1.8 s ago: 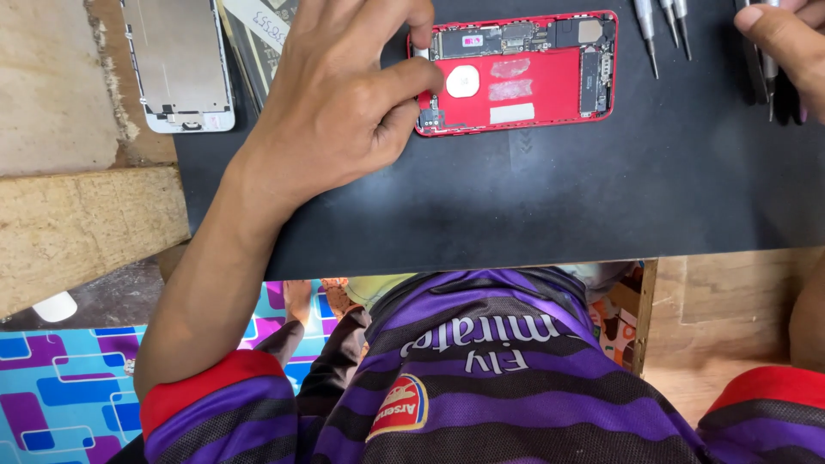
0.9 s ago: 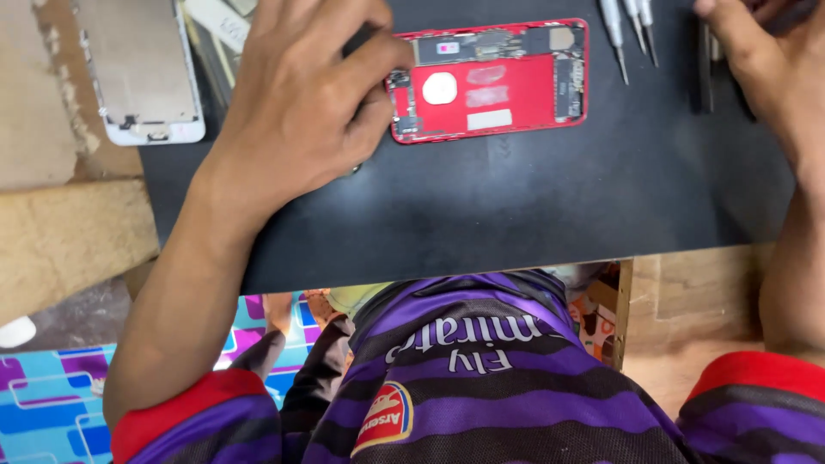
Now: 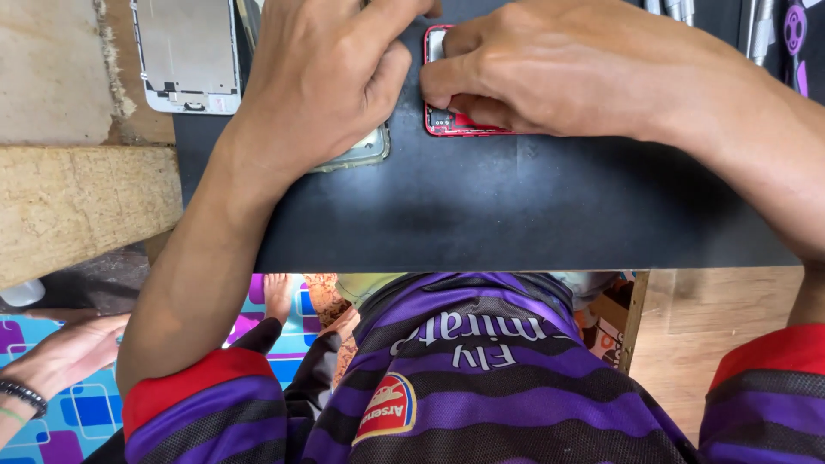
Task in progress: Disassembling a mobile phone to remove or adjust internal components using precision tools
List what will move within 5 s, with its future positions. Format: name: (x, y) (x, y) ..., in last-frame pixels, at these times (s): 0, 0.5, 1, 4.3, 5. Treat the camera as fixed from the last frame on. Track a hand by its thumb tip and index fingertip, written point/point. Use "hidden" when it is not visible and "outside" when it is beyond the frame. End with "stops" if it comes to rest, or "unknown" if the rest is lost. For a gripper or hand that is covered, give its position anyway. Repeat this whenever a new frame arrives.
green-capped precision screwdriver: (763, 28) (763, 28) (763, 28) hidden (507, 58)
left hand: (391, 33)/(429, 3) (388, 38)/outside (388, 40)/(429, 6) (407, 34)/(433, 18) (406, 43)/(420, 16)

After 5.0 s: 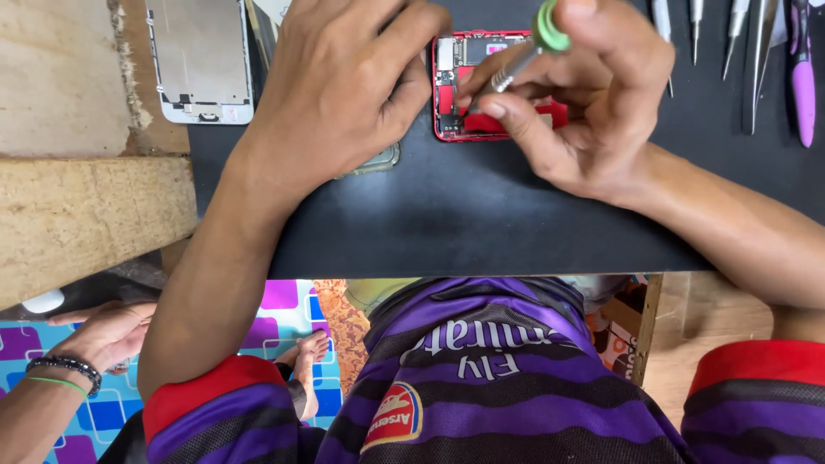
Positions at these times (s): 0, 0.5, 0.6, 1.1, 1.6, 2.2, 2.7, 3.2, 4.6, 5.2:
green-capped precision screwdriver: (513, 67) (501, 81) (495, 83) (482, 97) (491, 93) (497, 89) (501, 87) (515, 59) (526, 44) (520, 50)
left hand: (415, 52)/(430, 26) (408, 47)/(433, 19) (409, 47)/(435, 19) (398, 43)/(434, 8) (394, 40)/(410, 21) (395, 38)/(408, 29) (396, 35)/(403, 29) (404, 38)/(427, 14) (428, 53)/(437, 36) (429, 55)/(439, 36)
right hand: (489, 94)/(584, 11) (481, 109)/(553, 47) (480, 109)/(543, 50) (458, 124)/(506, 66) (467, 120)/(515, 71) (463, 120)/(546, 63) (465, 119)/(557, 57) (477, 89)/(594, 3) (494, 78)/outside (484, 90)/outside

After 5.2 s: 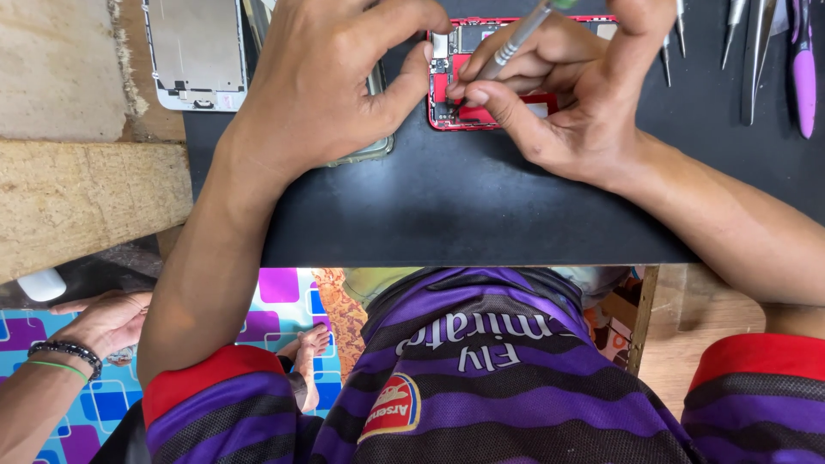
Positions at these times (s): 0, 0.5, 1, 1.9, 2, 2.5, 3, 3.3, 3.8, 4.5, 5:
green-capped precision screwdriver: (516, 44) (535, 22) (541, 7) outside outside outside (535, 21) (517, 34) (538, 9) outside outside
left hand: (425, 49)/(434, 29) (455, 103)/(451, 89) (414, 3)/(400, 2) (485, 14)/(482, 5) (454, 19)/(449, 14) (418, 25)/(418, 8) (413, 23)/(417, 2) (415, 22)/outside (402, 17)/outside (449, 26)/(450, 24) (441, 36)/(445, 29)
right hand: (481, 85)/outside (518, 38)/outside (527, 24)/outside outside outside outside (502, 55)/outside (482, 76)/outside (530, 21)/outside outside/(742, 19) outside

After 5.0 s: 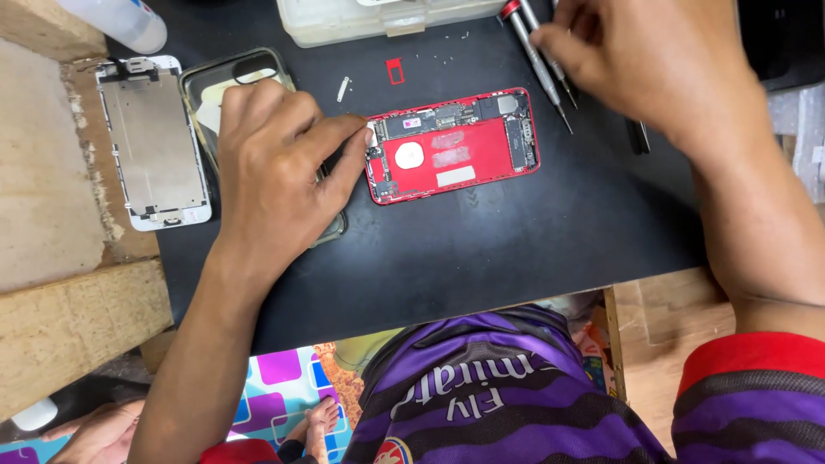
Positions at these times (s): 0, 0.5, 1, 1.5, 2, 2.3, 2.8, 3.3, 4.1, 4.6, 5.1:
green-capped precision screwdriver: (613, 44) (595, 55) (564, 76) stops
red-capped precision screwdriver: (536, 61) (522, 71) (418, 122) (408, 137) (400, 152) (404, 153) (402, 150) (401, 151) (402, 146) (416, 118) (441, 77)
left hand: (362, 128)/(363, 123) (353, 128)/(350, 126) (353, 134)/(344, 130) (353, 132)/(343, 128) (346, 126)/(337, 127) (346, 127)/(335, 130) (346, 126)/(337, 127) (342, 126)/(336, 125) (344, 125)/(335, 128) (340, 126)/(335, 121) (377, 156)/(369, 155)
right hand: (551, 40)/(578, 39) (502, 58)/(487, 84) (401, 152)/(432, 80) (396, 169)/(416, 106) (383, 175)/(393, 128) (386, 180)/(399, 131) (384, 178)/(391, 130) (407, 162)/(386, 129) (397, 176)/(400, 126) (396, 158)/(428, 77) (416, 121)/(479, 34)

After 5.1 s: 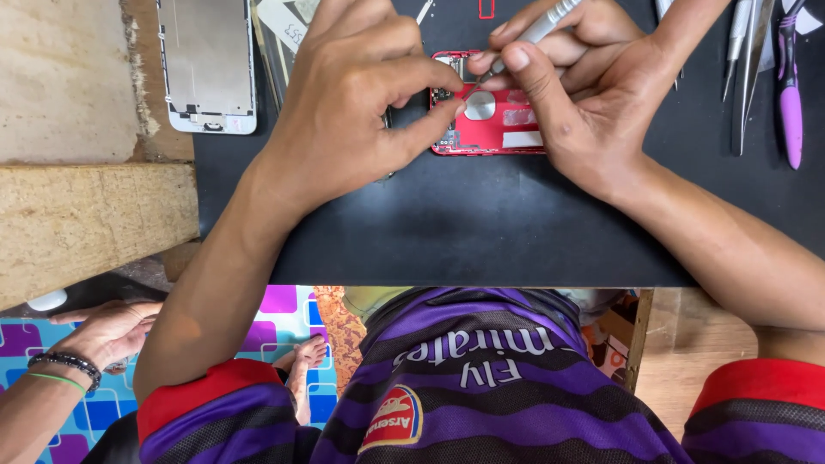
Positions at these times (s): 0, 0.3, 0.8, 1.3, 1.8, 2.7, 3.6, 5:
red-capped precision screwdriver: (541, 26) (543, 26) (546, 25) (547, 31) (501, 78) (466, 84) (470, 91) (504, 36)
left hand: (459, 99)/(453, 96) (453, 91)/(447, 100) (416, 53)/(416, 47) (411, 53)/(418, 37) (422, 51)/(417, 39) (425, 50)/(421, 37) unknown
right hand: (500, 71)/outside (509, 58)/outside (526, 41)/outside (517, 52)/outside (472, 99)/(558, 41) (449, 113)/(493, 34) (454, 113)/(512, 47) (515, 32)/outside

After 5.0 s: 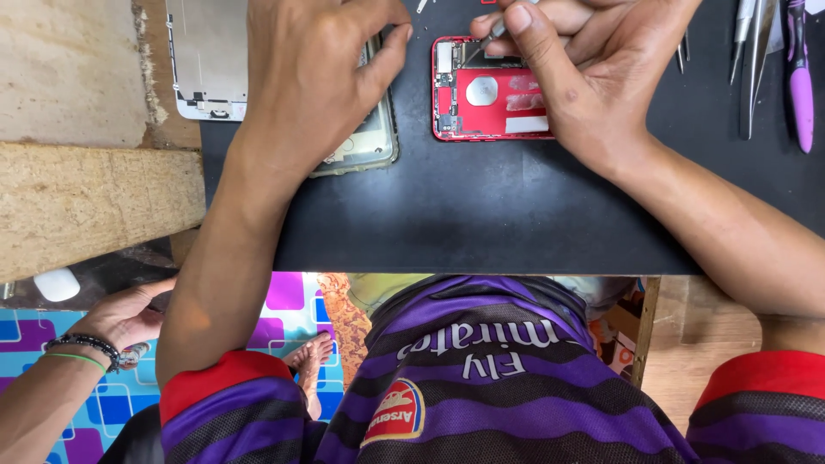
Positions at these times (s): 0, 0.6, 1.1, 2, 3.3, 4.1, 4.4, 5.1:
red-capped precision screwdriver: (505, 22) (514, 17) (522, 12) (539, 67) (531, 111) (522, 104) stops
left hand: (410, 36)/(398, 27) (406, 38)/(398, 37) (405, 39)/(405, 34) (448, 88)/(444, 68) (430, 94)/(435, 70) (428, 99)/(431, 73) stops
right hand: (517, 18)/outside (512, 26)/outside (512, 29)/outside (520, 77)/(525, 66) (513, 113)/(518, 105) (510, 110)/(521, 92) stops

